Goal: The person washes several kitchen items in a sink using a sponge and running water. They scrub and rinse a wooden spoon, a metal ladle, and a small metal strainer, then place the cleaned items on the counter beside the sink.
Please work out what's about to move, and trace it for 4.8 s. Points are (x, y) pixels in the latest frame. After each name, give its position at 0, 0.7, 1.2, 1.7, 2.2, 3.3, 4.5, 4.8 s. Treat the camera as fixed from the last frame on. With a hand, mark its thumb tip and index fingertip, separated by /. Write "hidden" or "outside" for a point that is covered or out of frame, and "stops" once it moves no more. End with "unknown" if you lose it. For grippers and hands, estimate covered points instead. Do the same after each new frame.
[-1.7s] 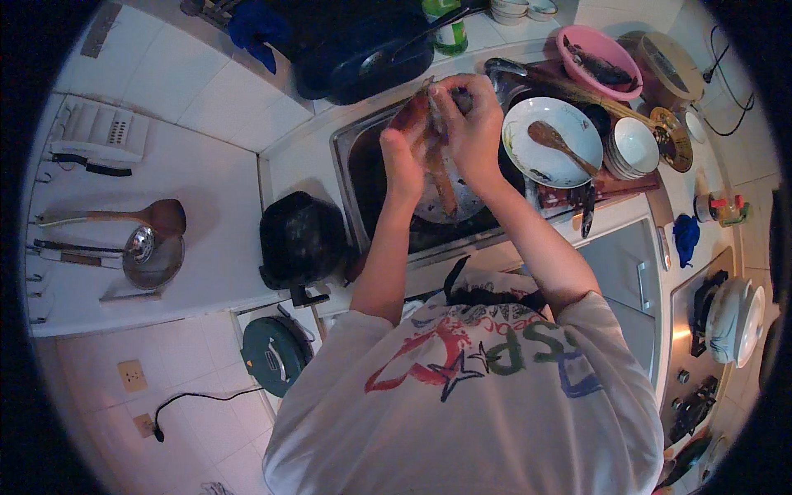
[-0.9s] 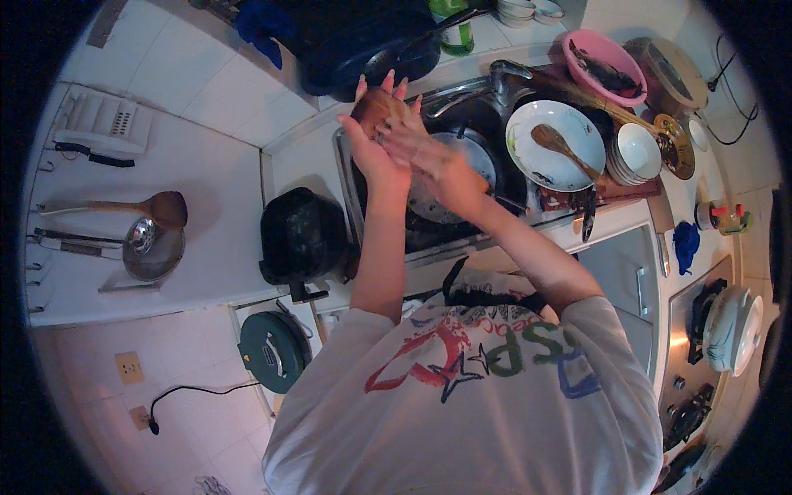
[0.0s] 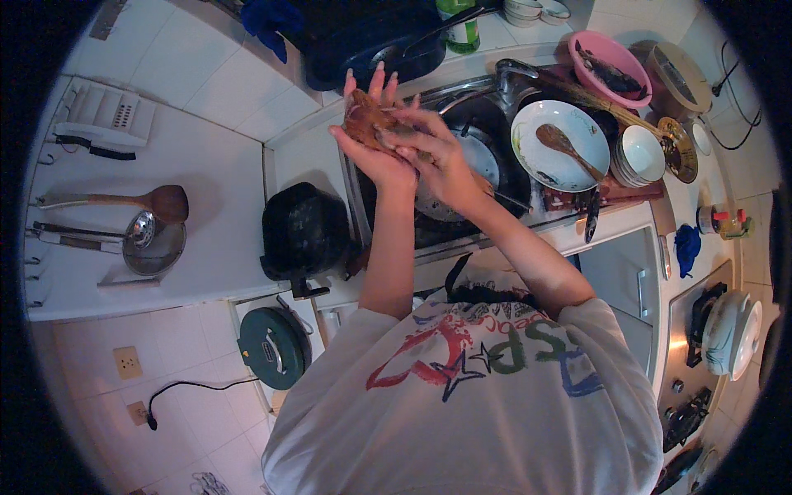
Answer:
flat wooden spatula: (381, 131) (390, 134) (381, 106) (389, 93) (416, 131) (388, 100) (395, 110) (380, 109)
soapy brown dish sponge: (401, 136) (410, 106) (408, 117) (407, 112) (429, 71) (410, 112) (411, 89) (398, 82)
left hand: (324, 129)/(353, 78) (331, 133)/(369, 77) (338, 113)/(387, 66) (348, 119)/(393, 75) (375, 103)/(391, 80) (357, 100)/(376, 94) (351, 105)/(350, 59) (331, 109)/(378, 61)
right hand: (401, 153)/(389, 130) (381, 116)/(392, 108) (383, 110)/(396, 103) (378, 113)/(390, 104) (401, 72)/(415, 67) (388, 97)/(398, 90) (384, 96)/(395, 86) (375, 87)/(387, 75)

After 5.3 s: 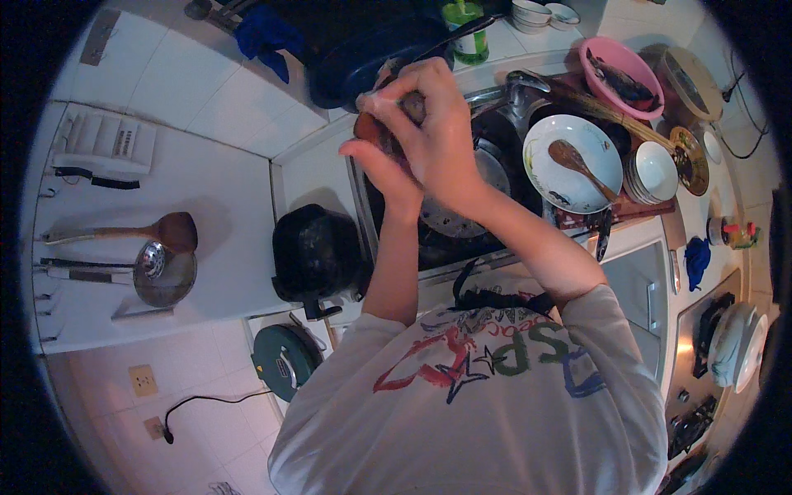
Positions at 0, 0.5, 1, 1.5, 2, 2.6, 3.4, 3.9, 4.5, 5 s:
flat wooden spatula: (381, 136) (427, 152) (417, 125) (427, 159) (435, 140) (442, 157) (437, 155) (440, 146) (446, 153) (451, 157)
soapy brown dish sponge: (411, 106) (440, 100) (424, 137) (439, 143) (458, 103) (459, 130) (465, 133) (460, 157) (502, 109) (472, 120)
left hand: (333, 152)/(387, 84) (366, 135)/(411, 85) (378, 128)/(422, 95) (386, 104)/(435, 90) (422, 113)/(431, 103) (431, 126)/(452, 135) (429, 130)/(452, 144) (424, 130)/(448, 144) (430, 135)/(451, 154) (443, 139)/(459, 156)
right hand: (374, 114)/(392, 101) (410, 100)/(423, 92) (407, 135)/(416, 123) (423, 147)/(429, 136) (445, 93)/(455, 87) (445, 121)/(453, 115) (459, 132)/(463, 125) (455, 154)/(456, 147) (493, 109)/(497, 105) (467, 130)/(469, 114)

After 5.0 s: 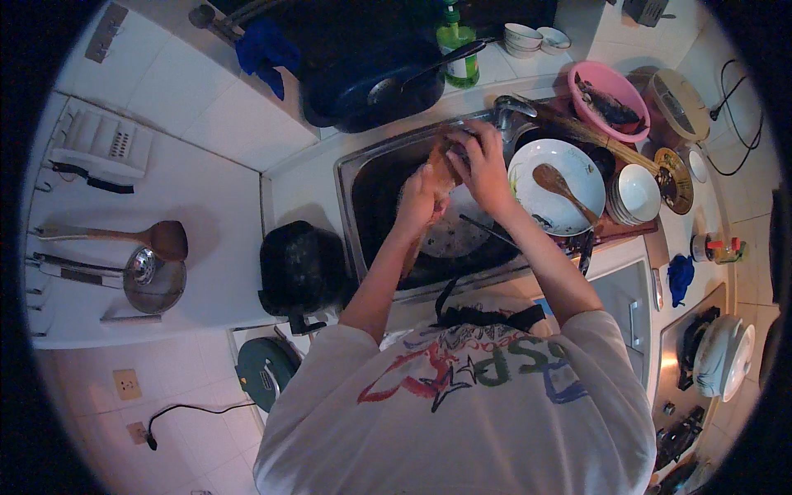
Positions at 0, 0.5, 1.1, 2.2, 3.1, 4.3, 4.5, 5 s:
flat wooden spatula: (437, 179) (448, 183) (448, 188) (443, 175) (447, 194) (446, 186) (445, 181) (436, 180)
soapy brown dish sponge: (459, 145) (473, 141) (456, 143) (471, 142) (439, 157) (473, 127) (473, 136) (448, 167)
left hand: (430, 163)/(445, 179) (450, 190)/(442, 176) (445, 196)/(444, 184) (440, 167)/(442, 167) (451, 194)/(453, 181) (438, 177)/(450, 203) (436, 172)/(453, 198) (417, 164)/(442, 198)
right hand: (454, 154)/(456, 139) (464, 121)/(469, 128) (445, 133)/(455, 139) (470, 146)/(466, 146) (433, 173)/(424, 166) (472, 107)/(471, 115) (483, 111)/(470, 122) (445, 160)/(439, 145)

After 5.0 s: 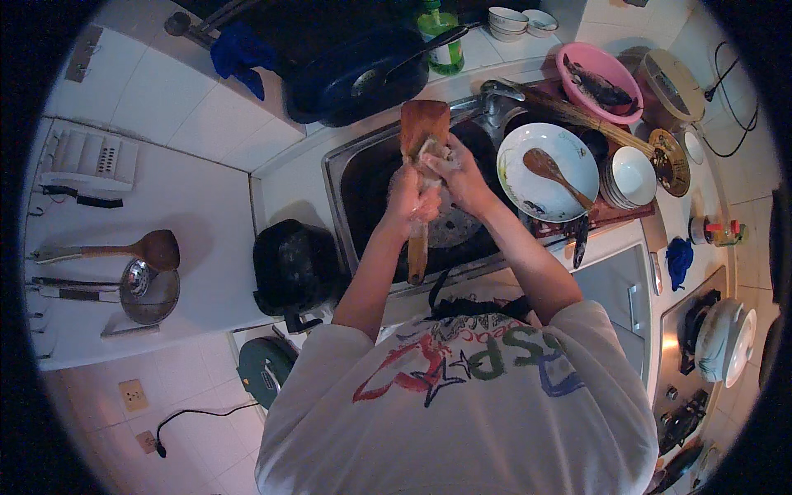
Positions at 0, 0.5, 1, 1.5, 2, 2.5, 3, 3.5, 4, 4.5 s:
flat wooden spatula: (422, 171) (420, 174) (422, 175) (424, 168) (430, 182) (429, 185) (431, 181) (436, 184) (430, 187) (425, 182)
soapy brown dish sponge: (433, 157) (441, 158) (450, 163) (441, 161) (454, 136) (454, 144) (454, 130) (445, 169) (426, 172) (430, 167)
left hand: (402, 156)/(430, 189) (404, 161)/(422, 209) (407, 159)/(437, 190) (415, 161)/(441, 190) (431, 181)/(431, 207) (435, 187)/(433, 204) (431, 177)/(435, 205) (447, 190)/(447, 201) (442, 200)/(442, 179) (440, 198)/(439, 181)
right hand: (429, 151)/(424, 136) (436, 150)/(433, 150) (441, 149)/(443, 152) (435, 147)/(434, 148) (445, 131)/(450, 124) (450, 140)/(452, 130) (456, 113)/(456, 108) (435, 173)/(433, 159) (425, 172)/(422, 158) (434, 164)/(419, 135)

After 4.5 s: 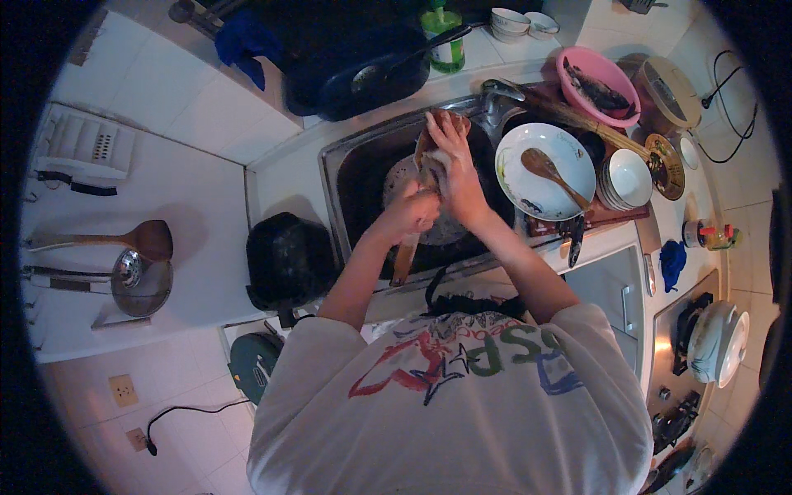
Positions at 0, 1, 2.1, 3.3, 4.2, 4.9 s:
flat wooden spatula: (424, 177) (426, 144) (429, 157) (419, 176) (421, 192) (437, 178)
soapy brown dish sponge: (432, 162) (448, 140) (458, 114) (474, 148) (460, 166) (453, 135)
left hand: (439, 193)/(438, 177) (415, 177)/(413, 133) (435, 174)/(423, 142) (419, 191)/(421, 155) (422, 205)/(420, 205) (441, 190)/(438, 178)
right hand: (435, 159)/(422, 129) (445, 144)/(442, 131) (465, 95)/(454, 95) (465, 132)/(462, 131) (454, 156)/(447, 137) (461, 122)/(458, 112)

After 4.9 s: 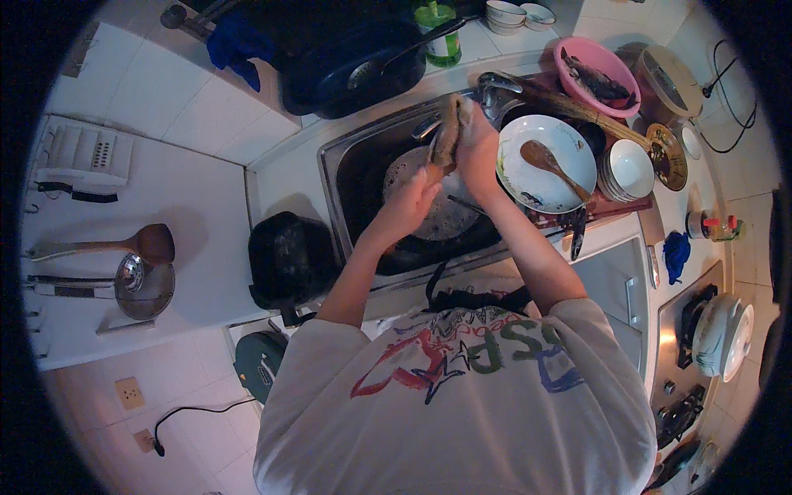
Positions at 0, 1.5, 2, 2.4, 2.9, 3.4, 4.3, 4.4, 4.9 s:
flat wooden spatula: (434, 173) (431, 164) (417, 160) (442, 167) (435, 163) (443, 160) (404, 152) (400, 162) (417, 163)
soapy brown dish sponge: (449, 129) (449, 110) (429, 144) (474, 96) (462, 90) (439, 120) (420, 145) (416, 153) (493, 179)
left hand: (439, 185)/(436, 173) (435, 168)/(439, 176) (420, 165)/(434, 172) (438, 177)/(445, 190) (422, 157)/(450, 190) (428, 158)/(447, 191) (386, 128)/(384, 119) (376, 131)/(371, 121) (343, 141)/(355, 141)
right hand: (456, 116)/(454, 106) (450, 105)/(452, 103) (435, 137)/(428, 133) (474, 86)/(460, 82) (491, 89)/(454, 78) (461, 105)/(453, 95) (420, 162)/(426, 151) (415, 175)/(420, 159) (477, 188)/(481, 194)

